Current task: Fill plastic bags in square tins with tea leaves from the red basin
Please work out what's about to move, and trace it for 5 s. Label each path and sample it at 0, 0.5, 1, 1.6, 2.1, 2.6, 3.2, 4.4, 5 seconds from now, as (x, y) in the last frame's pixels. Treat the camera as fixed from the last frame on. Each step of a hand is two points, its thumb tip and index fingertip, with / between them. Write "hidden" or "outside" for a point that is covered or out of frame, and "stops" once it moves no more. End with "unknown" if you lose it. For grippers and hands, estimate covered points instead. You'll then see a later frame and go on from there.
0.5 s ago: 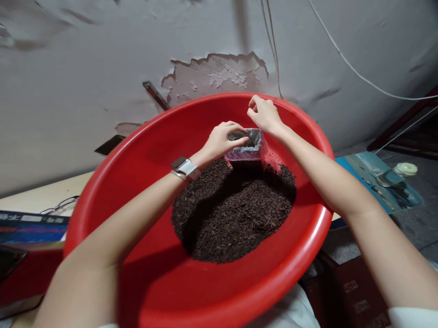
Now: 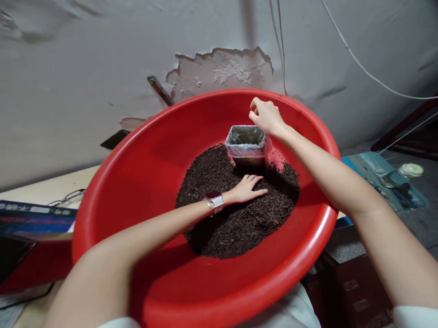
left hand: (266, 193)/(262, 180) (263, 230)/(273, 194) (263, 216)/(272, 199) (254, 135)/(254, 121) (219, 167)/(218, 164) (228, 189)/(217, 182) (231, 197)/(232, 187) (209, 179)/(209, 170) (206, 186)/(211, 175)
right hand: (251, 113)/(249, 112) (251, 116)/(249, 115) (252, 116)/(249, 116) (254, 108)/(253, 108) (253, 109)/(252, 109) (253, 110)/(252, 110) (252, 111)/(252, 111) (228, 224)/(220, 197) (234, 223)/(220, 200)

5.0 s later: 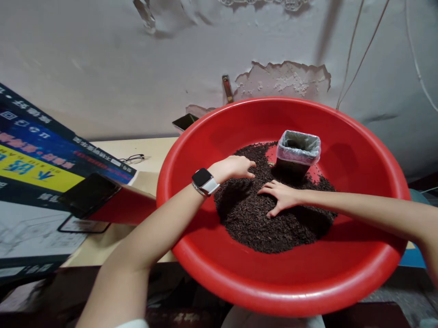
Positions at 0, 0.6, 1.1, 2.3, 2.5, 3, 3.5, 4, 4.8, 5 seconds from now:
right hand: (269, 220)/(257, 194) (268, 217)/(258, 196) (269, 204)/(262, 192) (269, 206)/(275, 187) (262, 212)/(269, 188) (251, 228)/(247, 191) (231, 225)/(223, 211) (253, 221)/(248, 209) (290, 133)/(291, 129) (294, 132)/(293, 127)

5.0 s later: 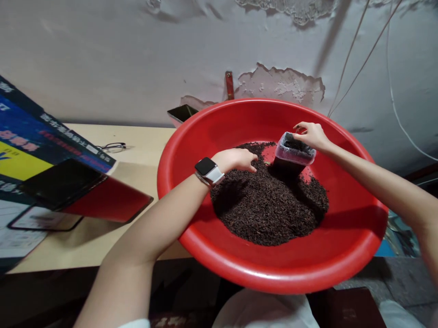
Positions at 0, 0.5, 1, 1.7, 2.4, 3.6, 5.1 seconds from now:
left hand: (255, 172)/(256, 161) (256, 171)/(257, 162) (255, 171)/(257, 164) (255, 173)/(257, 163) (255, 173)/(257, 162) (261, 165)/(258, 165) (271, 161)/(265, 164)
right hand: (293, 135)/(292, 130) (266, 216)/(261, 184) (258, 205)/(247, 189) (265, 195)/(258, 184) (287, 145)/(290, 128) (267, 198)/(265, 187) (315, 134)/(311, 144)

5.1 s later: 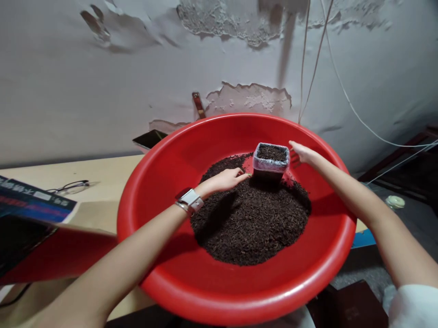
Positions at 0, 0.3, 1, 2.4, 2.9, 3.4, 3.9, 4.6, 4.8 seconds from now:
clear plastic bag: (271, 157) (271, 157) (275, 143) (280, 143) stops
left hand: (248, 175)/(244, 177) (250, 149)/(256, 161) unknown
right hand: (288, 140)/(287, 149) (282, 146)/(287, 150) (291, 137)/(293, 130) (283, 194)/(282, 192) (253, 221)/(256, 193) (259, 218)/(257, 205) (261, 155)/(257, 150) (267, 133)/(272, 133) (268, 135)/(273, 136)

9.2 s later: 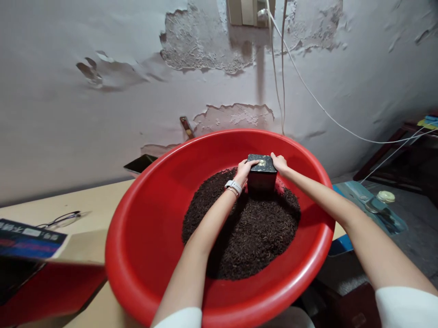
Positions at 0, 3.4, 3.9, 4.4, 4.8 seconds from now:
square red tin with black lid: (38, 290) (38, 290) (22, 294) outside (220, 145)
left hand: (260, 160)/(257, 160) (136, 261)/(103, 237) (69, 270)/(49, 283) (24, 269)/(22, 281) (224, 155)/(219, 152)

